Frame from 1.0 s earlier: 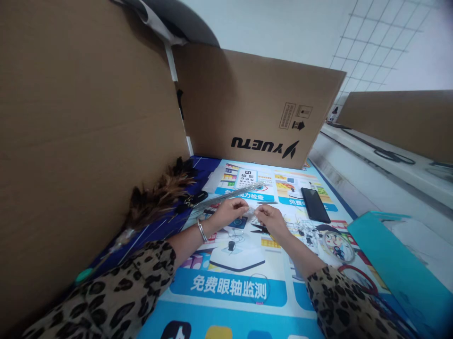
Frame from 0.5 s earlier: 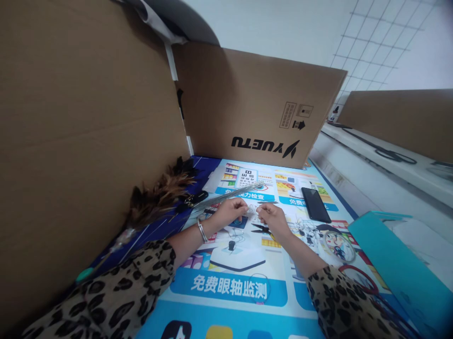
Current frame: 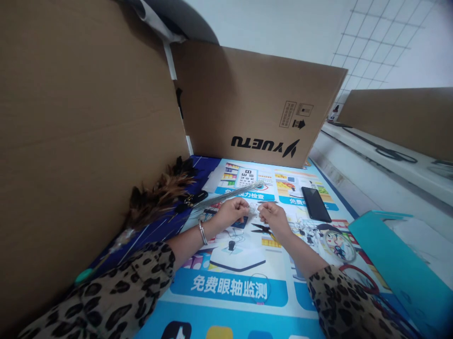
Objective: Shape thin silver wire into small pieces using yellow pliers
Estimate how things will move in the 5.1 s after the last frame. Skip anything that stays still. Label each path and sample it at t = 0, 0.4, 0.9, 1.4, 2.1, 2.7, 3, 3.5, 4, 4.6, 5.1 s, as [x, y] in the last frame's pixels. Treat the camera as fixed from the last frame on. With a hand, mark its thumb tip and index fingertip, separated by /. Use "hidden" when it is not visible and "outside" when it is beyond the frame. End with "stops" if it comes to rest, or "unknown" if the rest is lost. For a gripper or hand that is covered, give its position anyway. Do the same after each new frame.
thin silver wire piece: [254, 210] [253, 210] [254, 211] [254, 213] [251, 209] [248, 208] [248, 209] [244, 210] [251, 210] stops
left hand: [250, 210]/[248, 208] [249, 209]/[248, 208] [250, 211]/[250, 212] [250, 213]/[250, 214] [246, 207]/[244, 208] [242, 204]/[242, 204] [242, 202]/[242, 203] [242, 203]/[241, 204] [245, 204]/[243, 207] [247, 208]/[246, 210] [248, 209]/[248, 210]
right hand: [262, 207]/[260, 210] [260, 208]/[259, 211] [257, 212]/[257, 209] [258, 213]/[257, 209] [259, 209]/[258, 215] [257, 213]/[255, 212] [255, 215]/[253, 213] [249, 224]/[244, 219] [255, 215]/[257, 206] [261, 209]/[260, 208] [260, 211]/[258, 210]

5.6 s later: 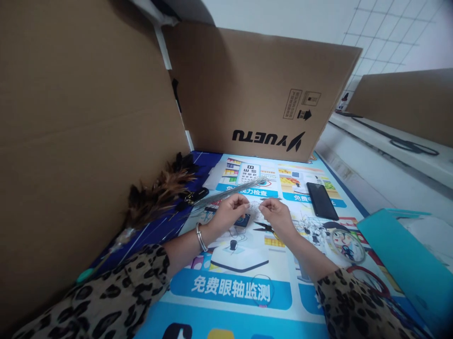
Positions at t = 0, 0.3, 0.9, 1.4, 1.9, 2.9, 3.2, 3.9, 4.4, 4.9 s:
left hand: [248, 206]/[248, 204] [249, 207]/[249, 204] [254, 216]/[253, 205] [253, 214]/[251, 210] [252, 213]/[251, 209] [254, 214]/[253, 213] [252, 210]/[253, 211] [249, 209]/[248, 212] [252, 213]/[247, 216] [252, 214]/[254, 206]

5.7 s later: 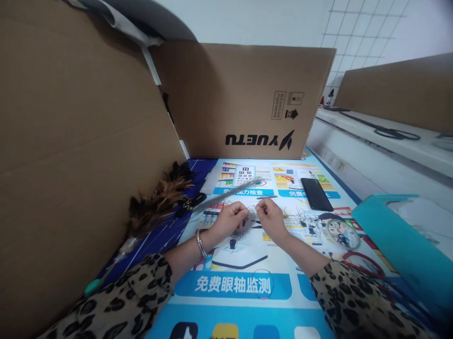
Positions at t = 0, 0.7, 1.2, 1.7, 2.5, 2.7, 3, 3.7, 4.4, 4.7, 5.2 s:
left hand: [248, 210]/[246, 216] [247, 210]/[246, 214] [243, 205]/[243, 209] [241, 203]/[242, 207] [244, 206]/[244, 210] [243, 205]/[243, 209] [242, 204]/[242, 208] [244, 206]/[244, 210] [241, 205]/[242, 209] stops
right hand: [261, 209]/[259, 210] [259, 209]/[257, 211] [257, 206]/[256, 209] [256, 209]/[254, 212] [253, 214]/[250, 206] [254, 213]/[251, 206] [254, 213]/[253, 209] [254, 214]/[252, 207] [250, 221]/[251, 207] [250, 219]/[251, 210] [249, 218]/[252, 206]

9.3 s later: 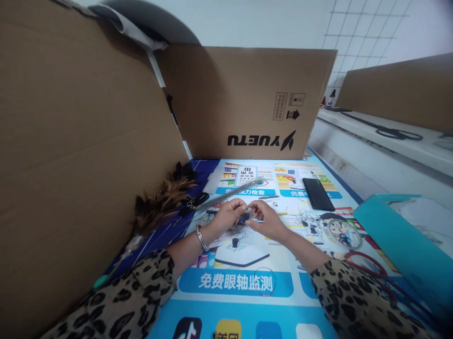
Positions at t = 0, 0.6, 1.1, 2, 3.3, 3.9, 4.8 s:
right hand: [249, 222]/[250, 207] [250, 221]/[252, 208] [250, 221]/[250, 210] [251, 220]/[251, 210] [254, 213]/[257, 215] [255, 213]/[255, 215] [259, 206]/[261, 212]

